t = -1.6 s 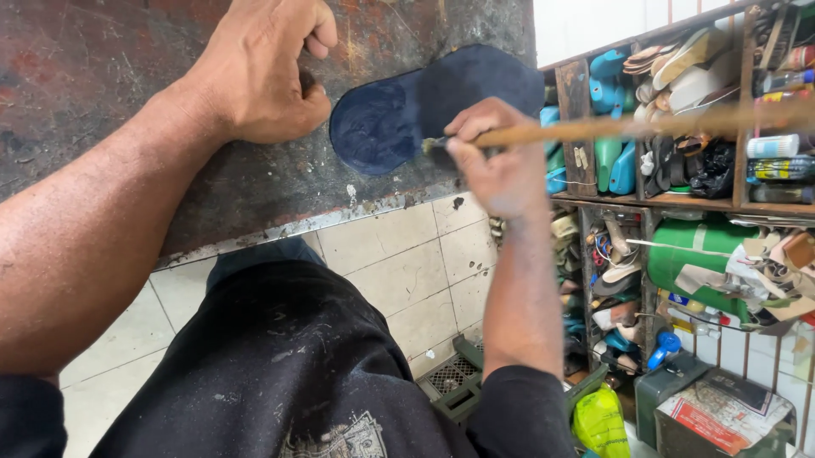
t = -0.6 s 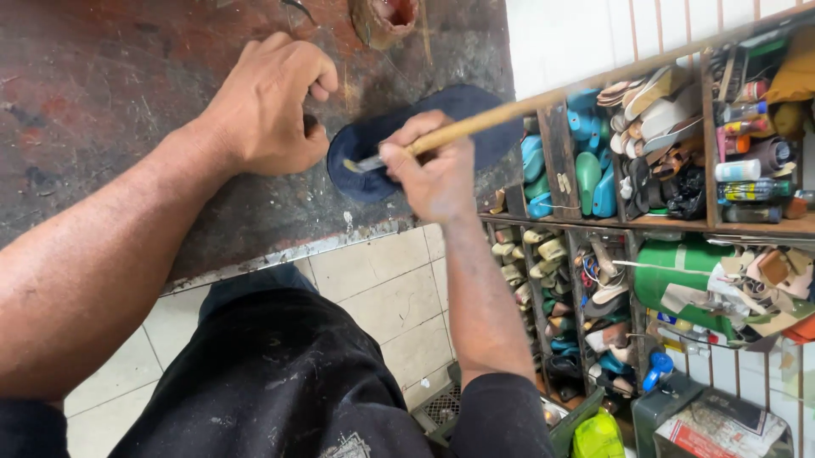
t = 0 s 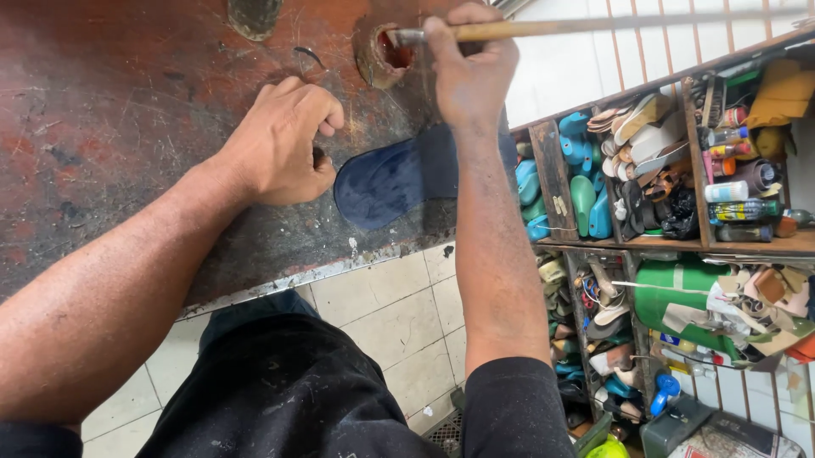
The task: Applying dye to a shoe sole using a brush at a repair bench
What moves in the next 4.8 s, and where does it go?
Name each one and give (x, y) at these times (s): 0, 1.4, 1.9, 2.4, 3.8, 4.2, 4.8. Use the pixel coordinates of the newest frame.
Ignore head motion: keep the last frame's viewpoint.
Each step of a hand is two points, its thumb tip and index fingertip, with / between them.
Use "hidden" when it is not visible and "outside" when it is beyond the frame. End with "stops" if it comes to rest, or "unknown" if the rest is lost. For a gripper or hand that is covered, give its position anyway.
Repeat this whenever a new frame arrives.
long wooden-handled brush: (599, 24) (547, 155) (543, 182) (543, 188) (583, 209) (561, 277) (549, 273)
left hand: (314, 159)/(333, 127) (322, 168)/(335, 136) (322, 162)/(331, 139) (319, 165)/(333, 136) (325, 172)/(334, 135) stops
right hand: (433, 19)/(449, 26) (434, 195)/(438, 191) (388, 175)/(404, 172) (395, 220)/(404, 220) (449, 197)/(455, 207) (436, 226)/(443, 233) (396, 239)/(400, 247)

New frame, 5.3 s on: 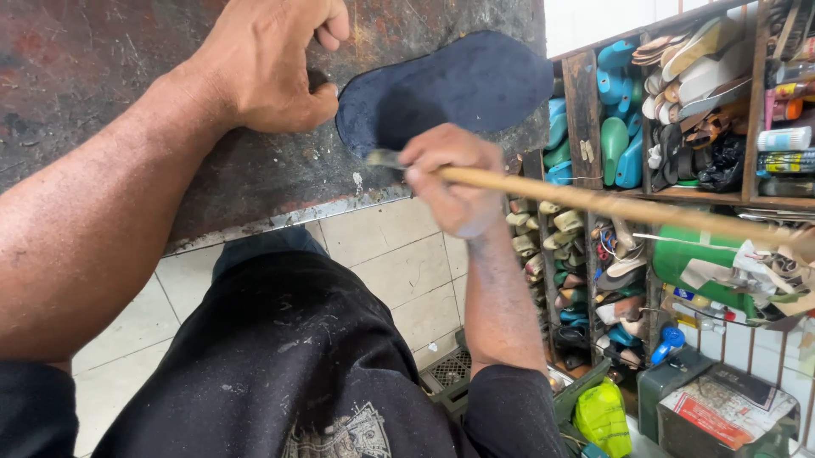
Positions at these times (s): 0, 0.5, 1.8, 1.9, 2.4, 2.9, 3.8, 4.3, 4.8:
long wooden-handled brush: (592, 201) (615, 203) outside outside outside (671, 151) (717, 122) (719, 81) (727, 94)
left hand: (319, 86)/(331, 40) (321, 89)/(322, 43) (316, 77)/(333, 34) (316, 81)/(331, 34) (315, 80)/(330, 40) (321, 101)/(321, 51) (328, 109)/(328, 54) stops
right hand: (409, 171)/(409, 175) (471, 147)/(468, 159) outside outside outside (563, 113)/(575, 125) (594, 88)/(606, 99) (585, 60)/(600, 69) (606, 59)/(622, 72)

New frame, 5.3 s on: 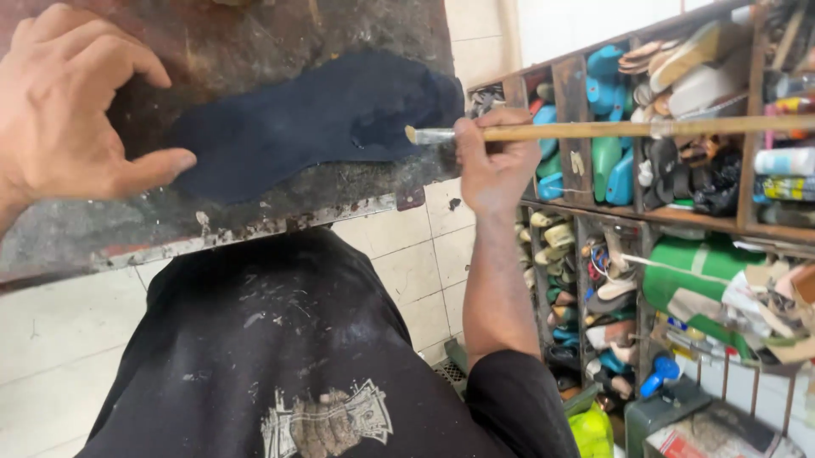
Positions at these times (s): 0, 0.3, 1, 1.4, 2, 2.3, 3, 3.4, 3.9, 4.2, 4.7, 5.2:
long wooden-handled brush: (611, 129) (585, 123) outside outside (567, 159) (592, 148) (609, 134) (609, 120) (546, 105) (542, 111) (600, 156) (552, 125)
dark navy shoe sole: (316, 125) (316, 125) (303, 119) (302, 115) (266, 135) (263, 129) (268, 132) (268, 130) (262, 131) stops
left hand: (190, 158)/(151, 81) (220, 227)/(164, 107) (212, 206)/(156, 103) (216, 196)/(157, 104) (178, 216)/(130, 116) (177, 203)/(120, 114) (179, 202)/(130, 121) (178, 197)/(124, 119) (175, 207)/(130, 125) (173, 205)/(127, 126) (168, 197)/(118, 118) (172, 200)/(127, 125)
right hand: (464, 118)/(482, 129) (426, 118)/(444, 128) outside outside (430, 130)/(442, 136) (437, 122)/(450, 126) (448, 112)/(456, 118) (451, 119)/(456, 126) (397, 98)/(407, 105) (405, 91)/(422, 98) (445, 113)/(451, 124) (403, 95)/(415, 111)

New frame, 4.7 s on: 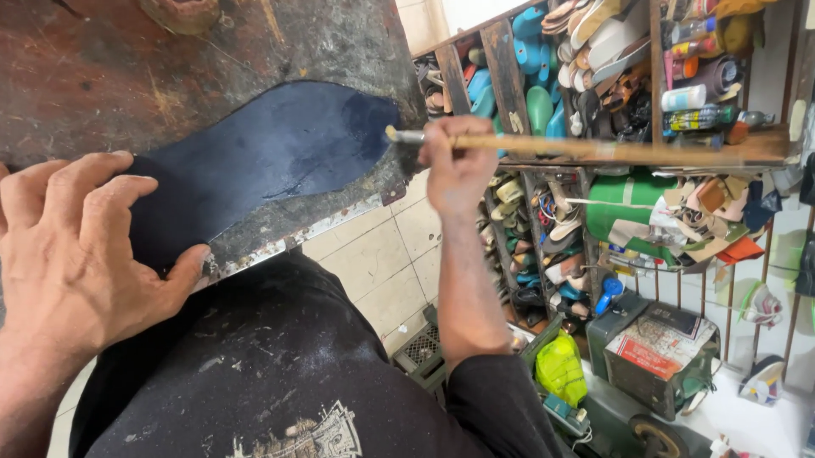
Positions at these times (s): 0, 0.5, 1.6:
long wooden-handled brush: (573, 148) (531, 126) (555, 130)
right hand: (436, 124)/(444, 134) (396, 113)/(410, 127) (420, 107)/(439, 114)

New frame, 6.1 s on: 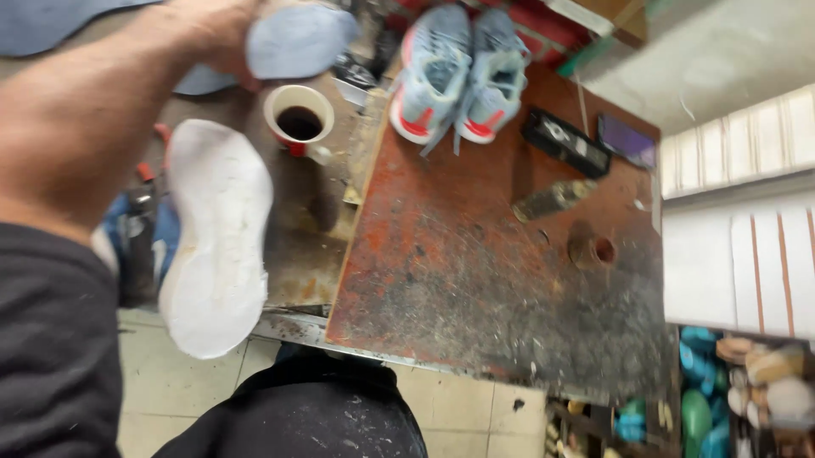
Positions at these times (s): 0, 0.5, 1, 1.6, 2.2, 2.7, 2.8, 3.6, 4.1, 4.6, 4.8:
long wooden-handled brush: hidden outside outside (788, 379) (726, 239) (777, 369) (811, 412) (804, 408) (786, 395) (799, 383) (813, 405)
dark navy shoe sole: (299, 41) (473, 192) (668, 363) (584, 359) (574, 345) (561, 355) (575, 354) (564, 352) stops

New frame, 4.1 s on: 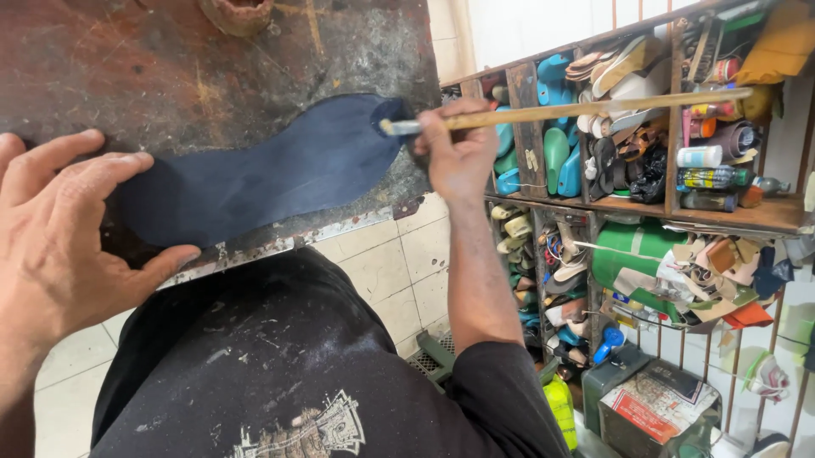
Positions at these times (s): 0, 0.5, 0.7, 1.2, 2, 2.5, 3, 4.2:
long wooden-handled brush: (563, 111) (576, 87) (592, 112) (573, 147) (568, 92) (514, 75) (585, 118) (577, 154)
right hand: (427, 112)/(439, 116) (426, 95)/(443, 94) (448, 109)/(458, 118) (443, 131)/(453, 138) (424, 85)/(438, 91) (358, 128)/(369, 132) (438, 101)/(452, 101) (441, 105)/(452, 113)

